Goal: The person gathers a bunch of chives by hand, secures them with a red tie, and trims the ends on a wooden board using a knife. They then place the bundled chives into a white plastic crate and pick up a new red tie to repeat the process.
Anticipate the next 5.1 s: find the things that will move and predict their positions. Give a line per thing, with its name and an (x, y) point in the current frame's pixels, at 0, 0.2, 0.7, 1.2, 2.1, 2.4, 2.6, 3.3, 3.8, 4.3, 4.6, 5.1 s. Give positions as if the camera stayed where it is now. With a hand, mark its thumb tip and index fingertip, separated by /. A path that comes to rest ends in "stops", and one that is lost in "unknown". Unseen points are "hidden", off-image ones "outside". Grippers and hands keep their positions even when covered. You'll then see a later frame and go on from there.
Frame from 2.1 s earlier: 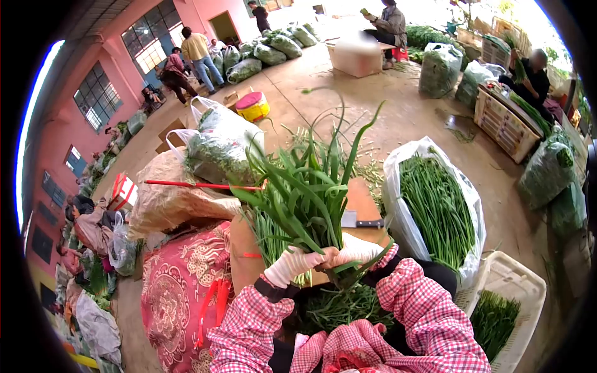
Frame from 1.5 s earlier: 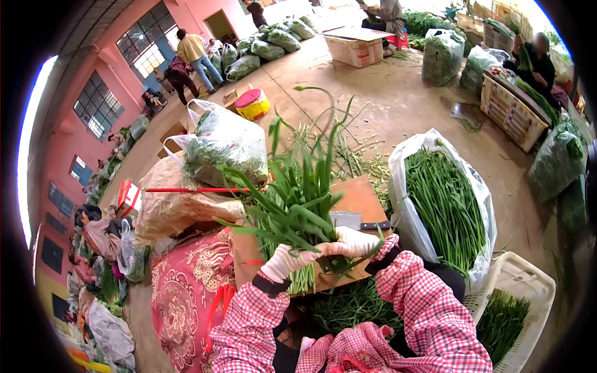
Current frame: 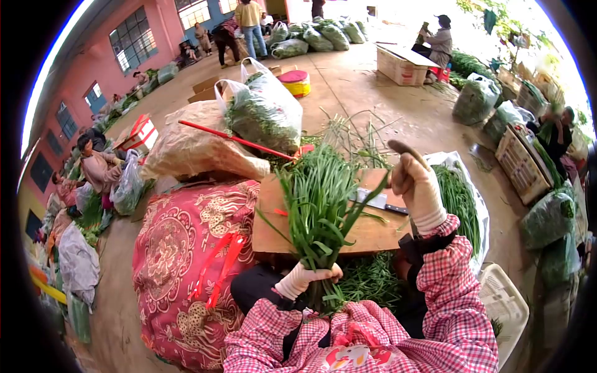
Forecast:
handful of green chives: (319, 250) (315, 249) (322, 247) (339, 253) (276, 255) (273, 257) (269, 261) (289, 273) (271, 270) (258, 276) (261, 279) (263, 280)
left hand: (330, 270)/(336, 271) (327, 272)/(334, 272) (334, 273)/(339, 273) (345, 278)/(352, 272) (293, 264)/(298, 258) (281, 265)/(286, 269) (266, 258)/(268, 265) (250, 255)/(252, 256) (265, 269)/(269, 258) (208, 264)/(213, 271) (207, 259)/(212, 268) (217, 252)/(223, 264)
right hand: (409, 154)/(391, 145) (422, 151)/(408, 144) (384, 175)/(372, 177) (385, 137)/(374, 137) (435, 149)/(425, 150) (433, 148)/(419, 145) (408, 170)/(403, 162) (351, 291)/(355, 276) (336, 266)/(333, 263) (385, 260)/(388, 256) (363, 270)/(357, 254) (338, 274)/(323, 276)

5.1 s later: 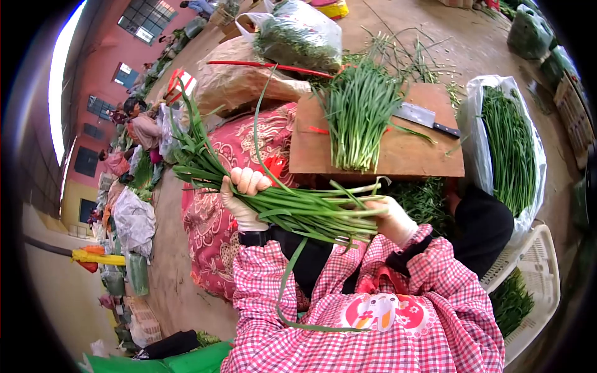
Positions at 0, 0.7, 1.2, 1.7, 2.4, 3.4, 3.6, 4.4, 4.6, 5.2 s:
handful of green chives: (275, 202) (295, 166) (281, 171) (277, 191) (281, 186) (299, 180) (289, 184) (292, 181) stops
left hand: (224, 175)/(234, 187) (302, 173)/(312, 183) (278, 170)/(293, 181) (226, 175)/(238, 178) (231, 195)/(237, 190) (233, 178)/(246, 173) (227, 177)/(237, 173) (235, 181)/(243, 180) (242, 181)/(250, 180) (235, 185)/(244, 182)
right hand: (366, 199)/(351, 200) (344, 173)/(333, 165) (395, 193)/(380, 187) (434, 73)/(429, 76) (339, 339)/(308, 324) (371, 178)/(374, 170) (378, 187)/(379, 181) (352, 190)/(356, 166) (354, 192)/(356, 180) (395, 210)/(397, 187)

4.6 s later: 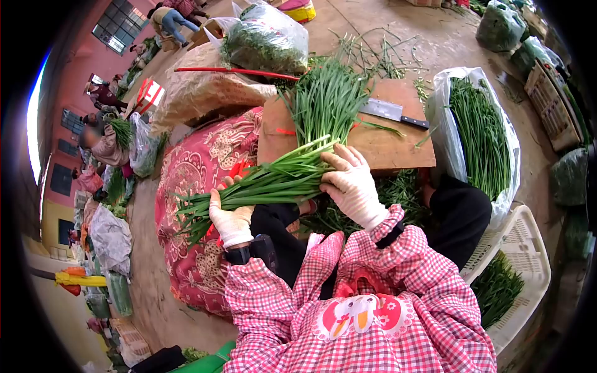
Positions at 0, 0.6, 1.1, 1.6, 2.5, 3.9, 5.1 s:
handful of green chives: (261, 185) (264, 183) (268, 187) (266, 189) (265, 191) (252, 192) (245, 200)
left hand: (211, 187)/(218, 184) (204, 191)/(213, 187) (205, 194)/(215, 189) (203, 195)/(214, 188) (203, 189)/(219, 183) (189, 190)/(203, 187) (189, 193)/(202, 189)
right hand: (324, 188)/(325, 176) (367, 203)/(368, 180) (318, 186)/(314, 177) (360, 203)/(350, 198) (332, 204)/(321, 190) (323, 181)/(320, 189) (328, 186)/(321, 186)

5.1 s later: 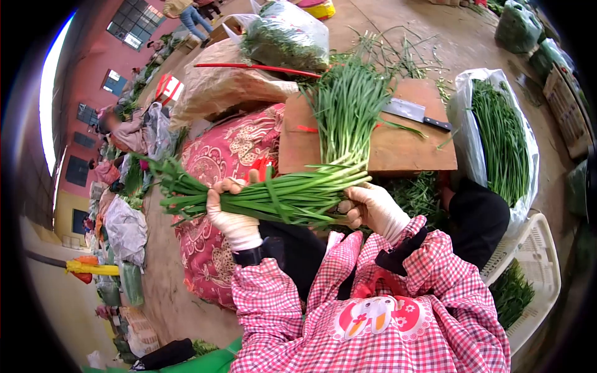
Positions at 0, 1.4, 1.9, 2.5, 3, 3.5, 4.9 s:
handful of green chives: (266, 198) (256, 201) (256, 197) (269, 152) (373, 117) (434, 140) (409, 66)
left hand: (209, 188)/(222, 185) (210, 187)/(217, 193) (204, 176)/(212, 183) (271, 129)/(279, 135) (391, 105)/(393, 109) (359, 136)/(363, 129) (400, 126)/(395, 108)
right hand: (350, 186)/(343, 185) (344, 203)/(348, 192) (410, 199)/(404, 202) (345, 234)/(337, 178) (366, 180)/(367, 141) (434, 130)/(420, 131) (396, 69)/(393, 73)

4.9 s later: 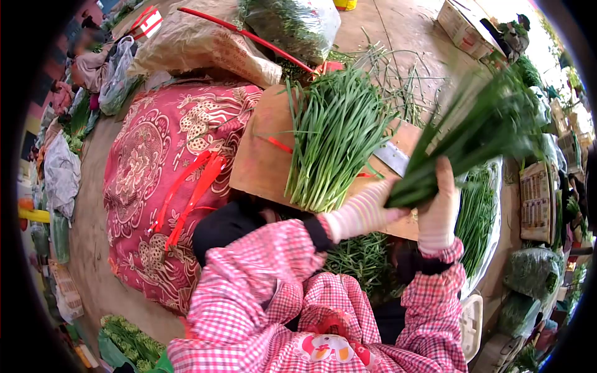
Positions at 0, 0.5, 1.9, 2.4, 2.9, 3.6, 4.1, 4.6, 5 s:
handful of green chives: (452, 154) (329, 140) hidden hidden hidden hidden hidden hidden hidden
large bundle of green chives: (334, 135) (334, 135) (335, 134) (338, 133) (341, 140) (341, 140) (341, 140) (330, 127) (330, 123)
red tie: (280, 145) (280, 145) (280, 143) (368, 179) (364, 179) (359, 192) (359, 188) (308, 159) (289, 159)
left hand: (403, 210)/(405, 183) (318, 159)/(322, 158) (287, 143)/(289, 147) (290, 155)/(290, 157) (285, 149)/(283, 148) (281, 151)/(281, 155) (285, 158)/(288, 156) (288, 132)/(286, 131) (274, 127)/(268, 130)
right hand: (443, 158)/(430, 151) (346, 141)/(347, 134) (303, 154)/(301, 146) (300, 150)/(301, 142) (371, 201)/(367, 195) (370, 189)/(366, 196) (362, 188)/(359, 180) (312, 165)/(312, 159) (289, 163)/(290, 160)

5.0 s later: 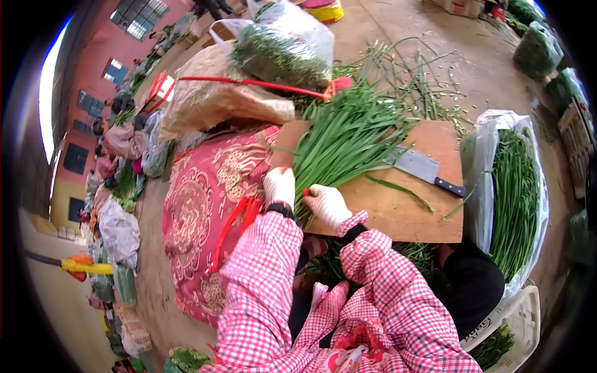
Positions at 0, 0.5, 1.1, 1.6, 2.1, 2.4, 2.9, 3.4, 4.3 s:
large bundle of green chives: (338, 147) (318, 138) (362, 171) (370, 172) (373, 163) (374, 152) (372, 169) (365, 167) (378, 160)
red tie: (306, 192) (289, 193) (303, 209) (311, 210) (298, 188) (312, 198) (327, 209) (309, 199) (322, 203)
left hand: (288, 167)/(285, 169) (266, 181)/(270, 179) (288, 183)/(289, 182) (300, 183)/(301, 182) (298, 178)/(299, 178) (304, 177)/(305, 177) (315, 191)/(313, 194) (309, 200)/(308, 195) (312, 196)/(312, 194)
right hand: (305, 197)/(307, 194) (288, 197)/(292, 196) (301, 215)/(301, 212) (307, 215)/(307, 213) (302, 212)/(303, 210) (302, 189)/(304, 184) (326, 203)/(325, 198) (311, 206)/(310, 202) (316, 193)/(317, 189)

